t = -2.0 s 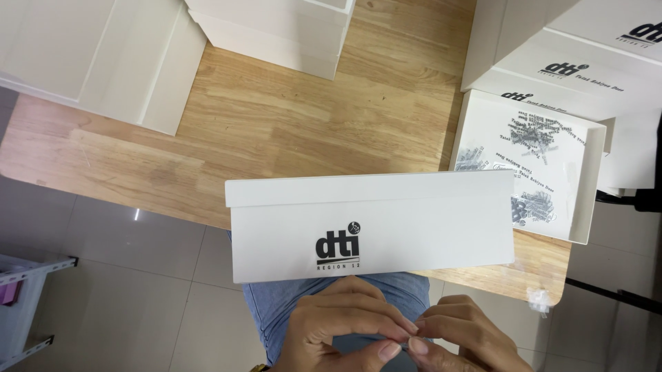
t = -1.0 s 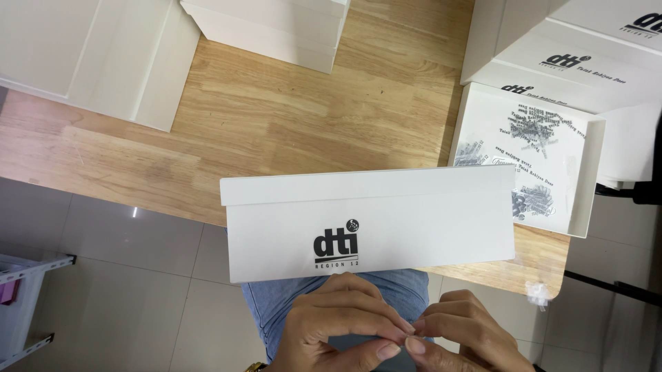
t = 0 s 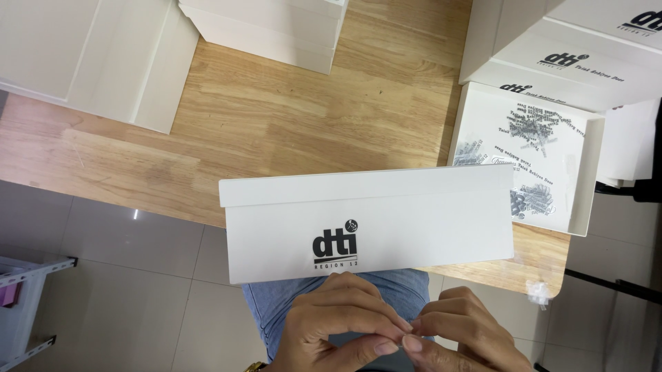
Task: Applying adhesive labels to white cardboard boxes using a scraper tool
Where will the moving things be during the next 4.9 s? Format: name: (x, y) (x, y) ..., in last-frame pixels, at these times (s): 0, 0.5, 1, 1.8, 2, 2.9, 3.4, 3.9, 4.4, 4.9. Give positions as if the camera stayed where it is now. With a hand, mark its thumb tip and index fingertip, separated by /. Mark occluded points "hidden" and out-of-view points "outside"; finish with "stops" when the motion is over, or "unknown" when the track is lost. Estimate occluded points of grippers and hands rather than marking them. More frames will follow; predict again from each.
left hand: (398, 341)/(402, 334) (401, 338)/(402, 333) (397, 337)/(398, 334) (394, 340)/(395, 335) (395, 340)/(395, 337) (402, 360)/(407, 336) (399, 345)/(404, 326) (398, 332)/(401, 319) (397, 333)/(405, 318) (398, 338)/(403, 326)
right hand: (403, 348)/(401, 333) (403, 346)/(405, 332) (396, 343)/(399, 331) (394, 350)/(399, 339) (397, 350)/(394, 342) (409, 353)/(409, 342) (399, 347)/(407, 331) (397, 340)/(403, 317) (398, 340)/(407, 317) (401, 343)/(405, 330)

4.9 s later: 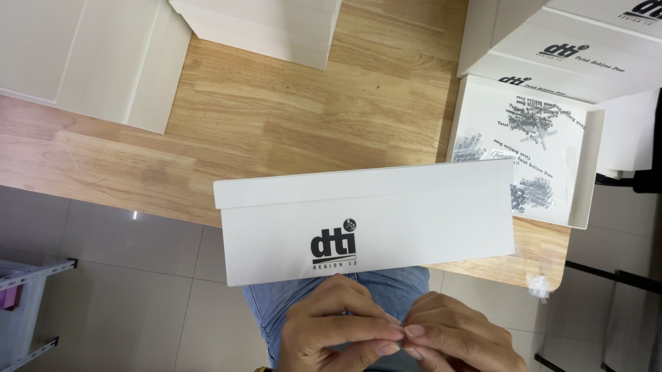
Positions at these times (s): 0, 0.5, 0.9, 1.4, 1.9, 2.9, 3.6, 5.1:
clear adhesive label with black text: (401, 342) hidden hidden hidden hidden hidden (414, 349) hidden
left hand: (396, 340)/(401, 328) (409, 353)/(411, 338) (406, 352)/(411, 342) (406, 355)/(412, 347) (403, 356)/(414, 346) (411, 339)/(407, 344) (414, 344)/(410, 341) (416, 342)/(417, 348)
right hand: (400, 344)/(403, 331) (404, 354)/(398, 347) (401, 349)/(400, 348) (404, 353)/(403, 351) (405, 355)/(404, 354) (417, 360)/(393, 338) (413, 357)/(396, 349) (412, 363)/(403, 356)

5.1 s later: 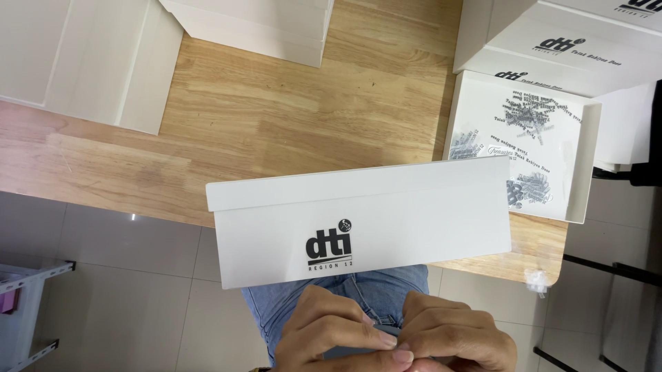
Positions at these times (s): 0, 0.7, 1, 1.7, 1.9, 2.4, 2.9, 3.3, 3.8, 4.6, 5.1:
clear adhesive label with black text: hidden hidden hidden (409, 356) (408, 357) (408, 355) (405, 350) (403, 345) (401, 340) (393, 327) (401, 336)
left hand: (410, 342)/(411, 348) (406, 340)/(401, 342) (399, 337)/(399, 339) (403, 341)/(408, 344) (403, 340)/(406, 344) (401, 339)/(403, 342) (402, 337)/(400, 345) (396, 329)/(392, 341) (392, 323)/(386, 333) (383, 310)/(377, 323) (394, 321)/(387, 336)
right hand: (406, 363)/(398, 356) (409, 353)/(396, 346) (403, 357)/(390, 343) (409, 362)/(396, 345) (406, 362)/(393, 348) (404, 362)/(394, 349) (398, 350)/(390, 342) (396, 352)/(388, 342) (393, 354)/(380, 327) (398, 331)/(371, 305) (398, 340)/(379, 326)

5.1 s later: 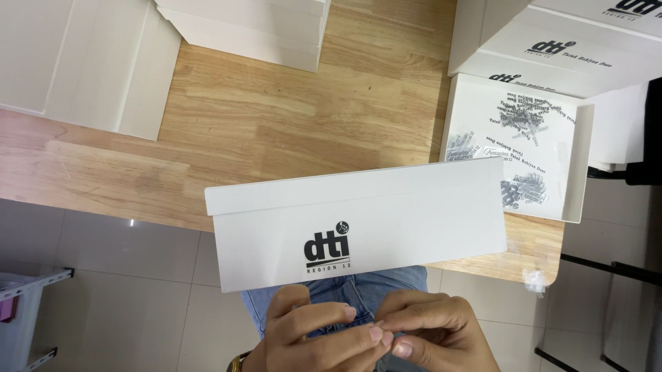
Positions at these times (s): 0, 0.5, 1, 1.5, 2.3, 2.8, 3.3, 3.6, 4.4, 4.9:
clear adhesive label with black text: (395, 336) (393, 337) (389, 352) (364, 338) hidden hidden hidden (345, 321) (321, 311) (371, 296)
translucent label backing strip: hidden hidden hidden (409, 346) (479, 308) (539, 241) (524, 242) (590, 242) hidden hidden
left hand: (388, 321)/(381, 336) (383, 327)/(369, 338) (379, 336)/(363, 351) (379, 322)/(365, 353) unknown
right hand: (392, 340)/(373, 326) (396, 335)/(385, 326) (415, 340)/(407, 334) (406, 337)/(410, 336) (463, 306)/(473, 305) (539, 267)/(542, 263) (535, 250)/(536, 245) (385, 334)/(405, 337) (328, 324)/(336, 360) (388, 337)/(416, 333)

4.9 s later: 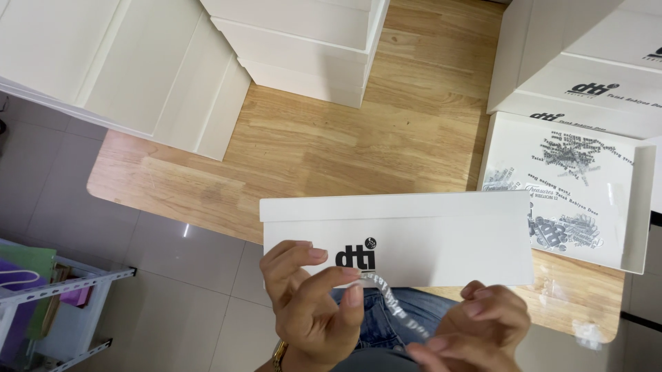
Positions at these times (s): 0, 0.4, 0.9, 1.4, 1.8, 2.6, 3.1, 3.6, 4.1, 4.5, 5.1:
clear adhesive label with black text: (395, 306) (437, 297) (434, 287) (434, 285) (438, 288) (434, 286) (436, 286) (437, 285) (437, 285) (437, 284) (452, 307)
left hand: (350, 287)/(354, 275) (385, 276)/(381, 281) (376, 245)/(370, 263) (366, 228)/(362, 245) (363, 231)/(362, 246) (362, 229)/(363, 246) (363, 230)/(364, 247) (367, 231)/(365, 247) (371, 234)/(368, 248) (373, 238)/(364, 249) unknown
right hand: (409, 348)/(436, 348) (478, 300)/(496, 302) (466, 280)/(485, 283) (475, 284)/(494, 281) (482, 285)/(498, 284) (478, 280)/(493, 283) (481, 281)/(496, 283) (482, 279)/(497, 284) (483, 278)/(496, 282) (484, 280)/(497, 284) (482, 284)/(500, 285)

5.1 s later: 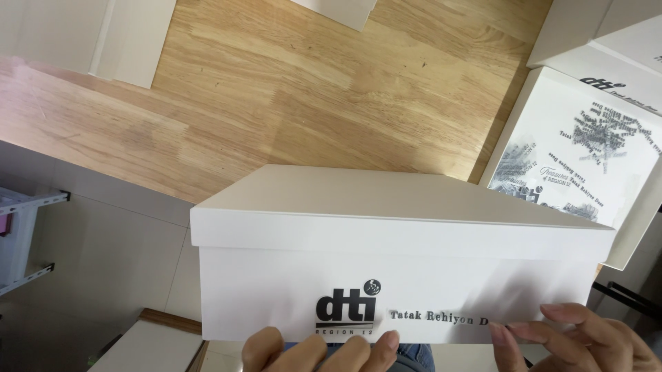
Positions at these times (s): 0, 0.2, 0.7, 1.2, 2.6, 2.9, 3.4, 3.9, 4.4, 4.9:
clear adhesive label with black text: (447, 317) (446, 317) (446, 319) (446, 317) (456, 314) (462, 313) (473, 311) (455, 312) stops
right hand: (499, 315)/(524, 325) (497, 308)/(519, 323) (499, 312)/(522, 326) (498, 305)/(518, 323) (490, 300)/(514, 318) (490, 301)/(513, 316) (492, 300)/(533, 320) (414, 367)/(422, 335) (379, 364)/(406, 321) (426, 358)/(436, 312)

